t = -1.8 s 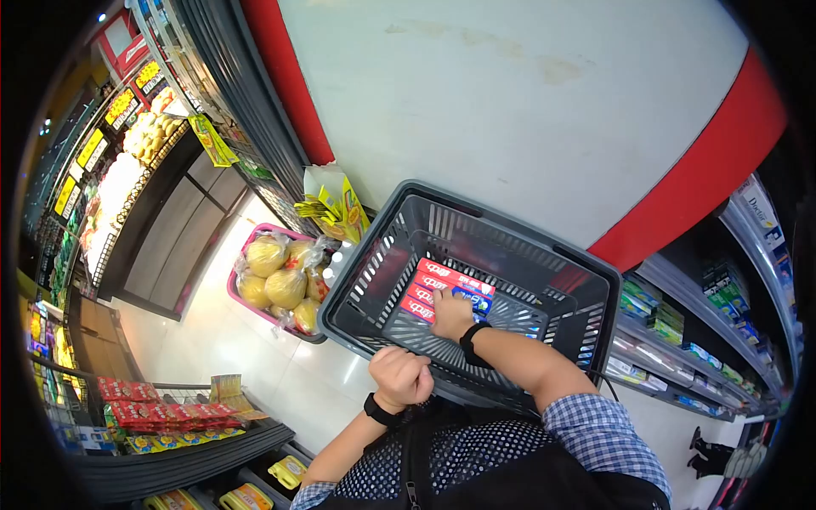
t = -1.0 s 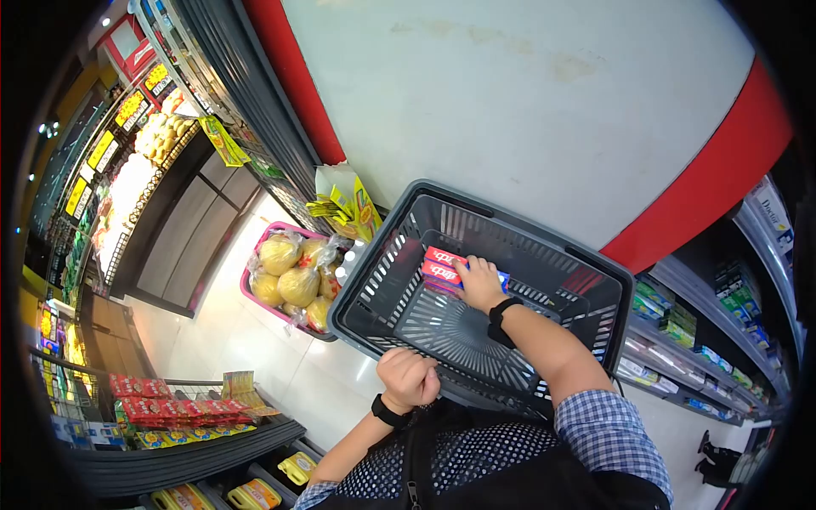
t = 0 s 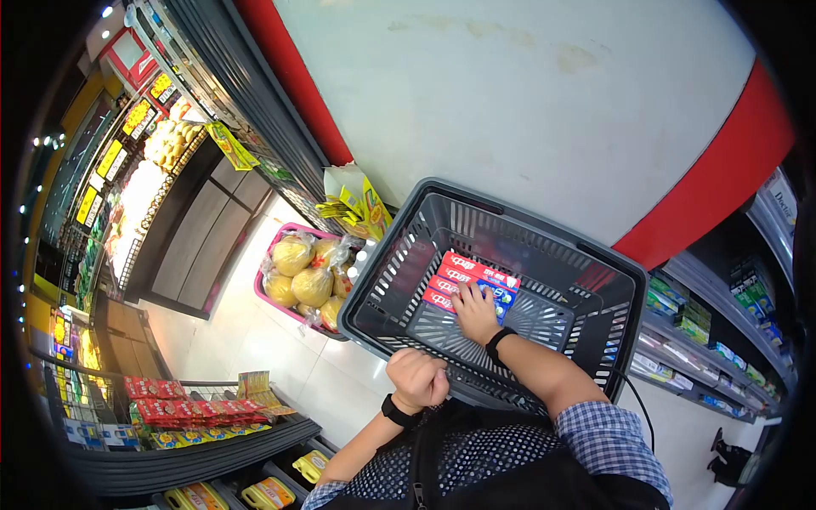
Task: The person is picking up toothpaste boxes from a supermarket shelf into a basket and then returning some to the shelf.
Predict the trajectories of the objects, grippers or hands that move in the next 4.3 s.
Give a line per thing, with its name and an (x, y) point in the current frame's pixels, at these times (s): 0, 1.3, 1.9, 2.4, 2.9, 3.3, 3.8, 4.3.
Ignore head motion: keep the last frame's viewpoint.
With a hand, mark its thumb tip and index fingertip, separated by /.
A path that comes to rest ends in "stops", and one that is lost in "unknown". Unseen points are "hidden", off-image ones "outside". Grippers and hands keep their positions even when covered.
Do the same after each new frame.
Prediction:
dark grey shopping basket: (492, 301) (512, 305) (521, 312) (563, 322) (611, 333) (588, 335) (587, 347) (586, 347)
bunch of green Darlie toothpaste boxes: hidden (755, 286) (755, 286) (755, 286) (755, 286) (755, 286) (746, 279) (742, 274)
right hand: (461, 310)/(454, 290) (495, 297)/(503, 293) (591, 349)/(594, 317) unknown

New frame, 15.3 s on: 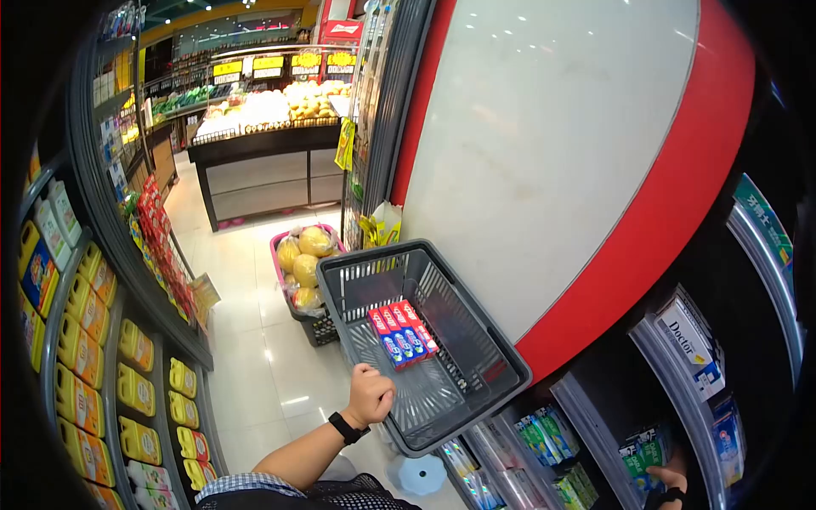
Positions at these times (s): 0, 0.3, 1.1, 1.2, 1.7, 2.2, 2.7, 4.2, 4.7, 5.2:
dark grey shopping basket: (417, 342) (417, 337) (404, 308) (401, 303) (397, 293) (403, 302) (407, 309) (411, 350) (415, 347) (418, 327)
bunch of green Darlie toothpaste boxes: (650, 456) (648, 452) (395, 313) (378, 323) (373, 345) stops
bunch of green Darlie toothpaste boxes: (634, 467) hidden hidden hidden hidden hidden hidden (642, 460) (643, 460) (608, 458)
left hand: (390, 392)/(389, 396) (391, 393)/(391, 395) (353, 278)/(353, 278) (353, 279)/(352, 279) (351, 278)/(350, 278) (350, 279)/(349, 281) (351, 279)/(351, 280) (344, 268)/(340, 275) (350, 271)/(349, 276) (354, 275)/(353, 278)
right hand: (649, 471)/(677, 438) (642, 482)/(677, 447) (388, 332)/(421, 310) (370, 334)/(401, 319) (360, 353)/(385, 336) (380, 376)/(399, 375) (371, 382)/(383, 391) (645, 463)/(664, 447) (644, 465)/(661, 440) (573, 448)/(592, 441)

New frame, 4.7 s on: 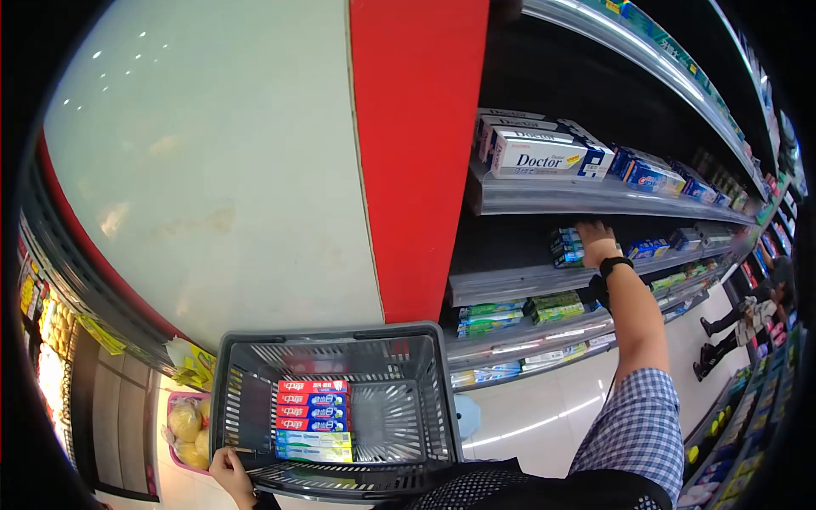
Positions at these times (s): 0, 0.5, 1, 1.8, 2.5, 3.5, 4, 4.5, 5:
dark grey shopping basket: (334, 413) (316, 411) (292, 418) (303, 416) stops
bunch of green Darlie toothpaste boxes: (580, 246) (573, 307) (335, 401) (364, 402) (356, 402) (389, 422) (409, 417) (397, 419) (397, 419)
right hand: (589, 252)/(578, 223) (548, 339)/(549, 310) (352, 416)/(344, 375) (373, 420)/(366, 383) (356, 416)/(361, 376) (375, 420)/(375, 397) (396, 445)/(391, 430) (335, 436)/(330, 419) (326, 424)/(315, 393)

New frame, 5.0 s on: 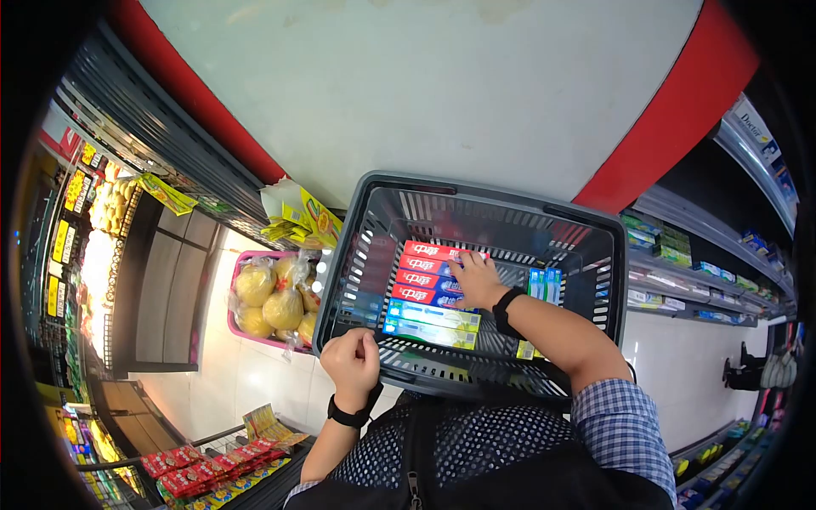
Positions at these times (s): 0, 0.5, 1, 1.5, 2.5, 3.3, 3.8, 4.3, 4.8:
bunch of red and blue toothpaste boxes: (441, 277) (443, 278) (461, 283) (473, 284) (473, 284) (468, 286) (470, 285) (474, 279) (474, 279)
bunch of green Darlie toothpaste boxes: (431, 324) (431, 324) (431, 324) (428, 325) (425, 319) (426, 321) (426, 321) (423, 319) (407, 310)
right hand: (456, 301)/(451, 262) (454, 311)/(440, 259) (470, 318)/(463, 266) (446, 353)/(430, 317) (421, 340)/(407, 292) (492, 311)/(483, 260) (484, 323)/(484, 265) (418, 332)/(407, 289) (406, 323)/(391, 264)

